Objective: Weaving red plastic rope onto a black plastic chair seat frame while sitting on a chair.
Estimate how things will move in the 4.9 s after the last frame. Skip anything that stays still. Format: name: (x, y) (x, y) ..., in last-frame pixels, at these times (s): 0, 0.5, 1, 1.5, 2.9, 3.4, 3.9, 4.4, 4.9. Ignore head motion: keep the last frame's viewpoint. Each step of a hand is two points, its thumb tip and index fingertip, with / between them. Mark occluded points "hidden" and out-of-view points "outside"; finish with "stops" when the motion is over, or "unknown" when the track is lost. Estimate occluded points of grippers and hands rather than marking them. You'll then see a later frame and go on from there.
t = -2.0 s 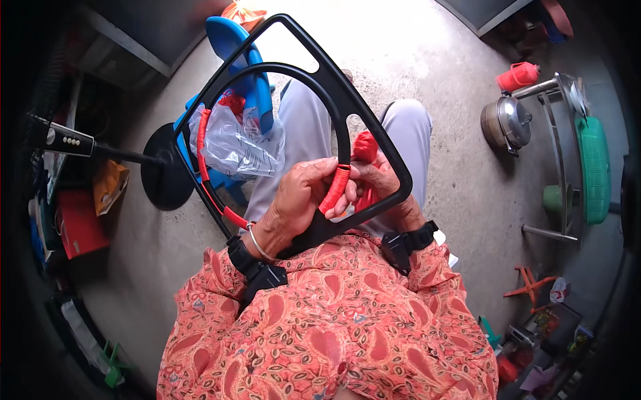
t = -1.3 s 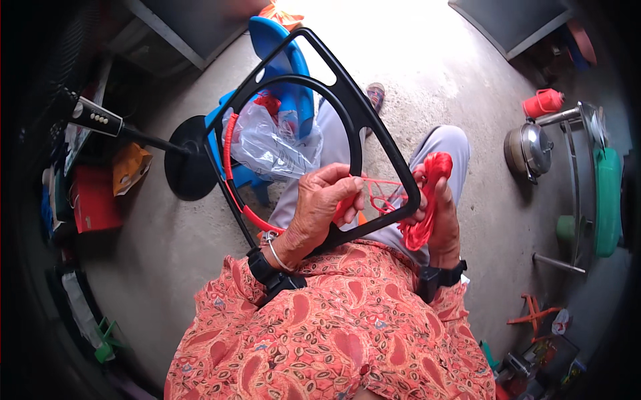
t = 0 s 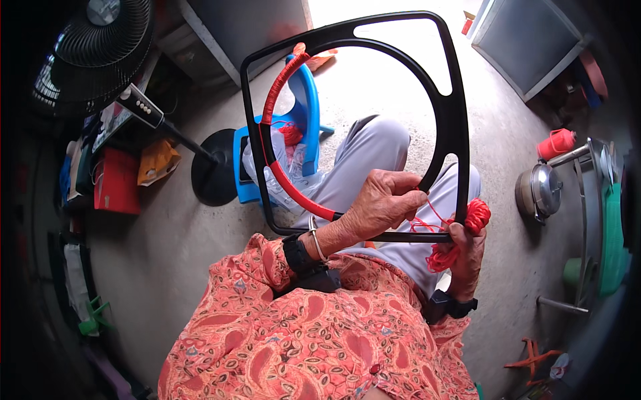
black plastic chair seat frame: (356, 130) (369, 132) (404, 167) (410, 184) (410, 188) (404, 185) stops
bundle of red plastic rope: (462, 232) (459, 233) (466, 244) (483, 251) (416, 237) (431, 244) (453, 236) (418, 201) (407, 194)
left hand: (426, 196)/(425, 202) (425, 195)/(423, 205) (435, 196)/(432, 211) (433, 196)/(435, 211) (421, 217)/(417, 231) (419, 229)/(419, 243) (422, 228)/(418, 242) (420, 226)/(418, 239) (415, 216)/(410, 227)
right hand: (451, 223)/(453, 222) (449, 223)/(452, 222) (461, 232)/(461, 232) (491, 233)/(485, 230) (436, 242)/(429, 233) (454, 254)/(459, 244) (449, 244)/(473, 226) (419, 209)/(426, 201) (412, 193)/(415, 192)

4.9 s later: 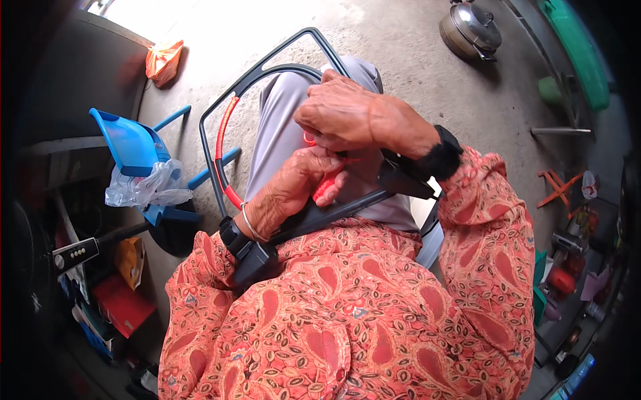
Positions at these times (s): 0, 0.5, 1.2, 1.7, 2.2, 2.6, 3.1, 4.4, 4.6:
black plastic chair seat frame: (298, 138) (283, 137) (275, 142) (267, 142) (255, 127) (248, 110) (291, 133) (292, 126) (292, 126)
bundle of red plastic rope: (312, 138) (301, 105) (285, 105) (327, 107) (391, 68) (489, 139) (438, 170) (384, 158) (340, 147)
left hand: (337, 156)/(342, 170) (323, 145)/(327, 156) (283, 124)/(298, 128) (274, 120)/(286, 125) (256, 83)/(270, 83) (249, 75)/(263, 82) (322, 119)/(329, 133) (320, 123)/(322, 140) (314, 123)/(323, 141)
right hand: (317, 132)/(322, 128) (352, 70)/(352, 59) (316, 147)/(318, 129) (349, 121)/(358, 101) (465, 50)/(426, 14) (524, 109)/(502, 104) (431, 179)/(435, 174) (384, 170)/(379, 143) (353, 167)/(344, 143)

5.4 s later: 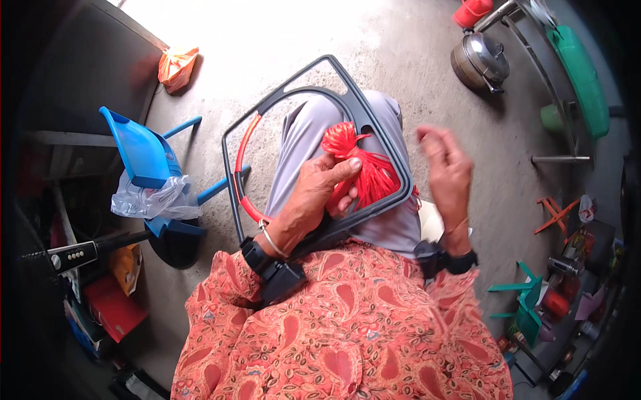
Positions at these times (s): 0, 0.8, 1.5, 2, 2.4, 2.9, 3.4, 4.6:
black plastic chair seat frame: (314, 158) (302, 163) (345, 181) (323, 161) (321, 163) (328, 165) (316, 170) (301, 166)
bundle of red plastic rope: (361, 165) (334, 150) (363, 201) (452, 165) (497, 199) (484, 196) (387, 203) (359, 170)
left hand: (357, 158)/(357, 163) (355, 162)/(360, 173) (347, 211)/(368, 210) (312, 155)/(344, 178) (326, 146)/(346, 173) (350, 166)/(354, 179) (354, 179)/(350, 186) (362, 176)/(360, 174)
right hand: (429, 137)/(421, 133) (333, 143)/(345, 130) (377, 172)/(348, 161) (483, 144)/(462, 135) (520, 180)/(506, 177) (499, 177)/(486, 181) (399, 209)/(387, 189) (360, 182)/(372, 162)

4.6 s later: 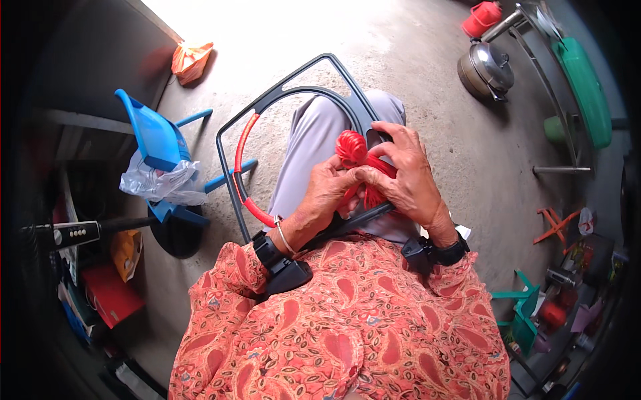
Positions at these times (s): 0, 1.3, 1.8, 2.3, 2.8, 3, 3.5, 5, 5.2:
black plastic chair seat frame: (309, 155) (300, 153) (301, 156) (320, 156) (294, 152) (301, 144) (295, 140) (310, 160) (313, 168)
bundle of red plastic rope: (363, 162) (499, 133) (264, 102) (354, 120) (338, 129) (334, 129) (339, 131) (475, 179) (482, 189)
left hand: (366, 167)/(363, 166) (371, 178)/(364, 189) (369, 176)/(368, 192) (371, 212)/(377, 198) (357, 157)/(360, 177) (343, 146)/(352, 163) (322, 141)/(336, 155) (315, 141)/(322, 157) (333, 157)/(339, 170)
right hand: (363, 172)/(375, 155) (534, 124)/(488, 97) (280, 122)/(280, 92) (351, 158)/(349, 153) (371, 138)/(363, 123) (390, 162)/(396, 149) (350, 178)/(361, 160) (471, 166)/(467, 155) (483, 169)/(478, 164)

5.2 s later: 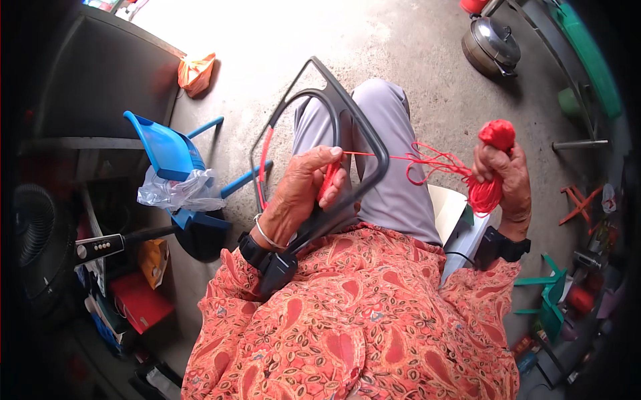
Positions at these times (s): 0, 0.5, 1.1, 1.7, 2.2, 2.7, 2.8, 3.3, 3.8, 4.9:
black plastic chair seat frame: (316, 160) (320, 151) (317, 151) (318, 153) (316, 156) (329, 156) (331, 158) (335, 154) (334, 156) (302, 151)
bundle of red plastic rope: (491, 165) (458, 155) (457, 178) (415, 163) (414, 166) (407, 127) (406, 121) (412, 122) (412, 125) (496, 162)
left hand: (335, 147)/(343, 159) (352, 154)/(372, 163) (363, 164)/(366, 174) (362, 158)/(377, 172) (365, 169)/(372, 182) (381, 178)/(383, 191) (382, 175)/(386, 189) (385, 177)/(387, 194) (376, 166)/(390, 201) (356, 158)/(374, 167)
right hand: (492, 145)/(486, 139) (461, 128)/(446, 122) (451, 158)/(442, 157) (398, 159)/(399, 162) (399, 160)/(399, 164) (390, 120)/(397, 119) (387, 123)/(392, 122) (398, 120)/(399, 124) (398, 126)/(398, 128) (518, 143)/(494, 123)

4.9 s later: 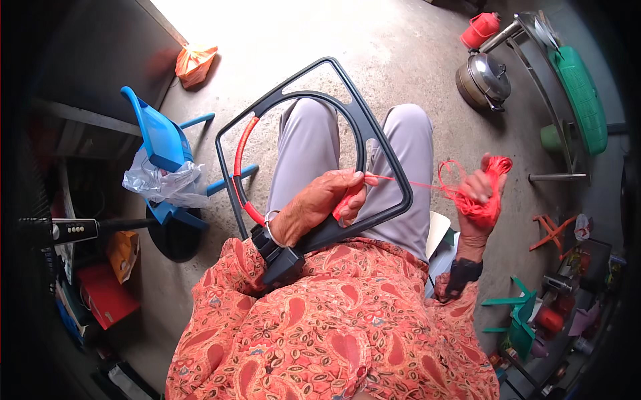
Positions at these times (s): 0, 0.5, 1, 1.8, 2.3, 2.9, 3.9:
bundle of red plastic rope: (485, 190) (452, 177) (374, 187) (373, 166) (381, 168) (493, 182) (316, 128)
left hand: (360, 173)/(375, 184) (357, 180)/(363, 191) (354, 180)/(362, 193) (357, 177)/(363, 192) (363, 181)/(365, 195) (364, 180)/(368, 193) (366, 182)/(366, 202)
right hand: (504, 176)/(485, 157) (456, 164)/(447, 153) (380, 198)/(376, 185) (394, 168)/(386, 143) (377, 170)/(386, 144) (500, 183)/(480, 142) (328, 127)/(321, 113)

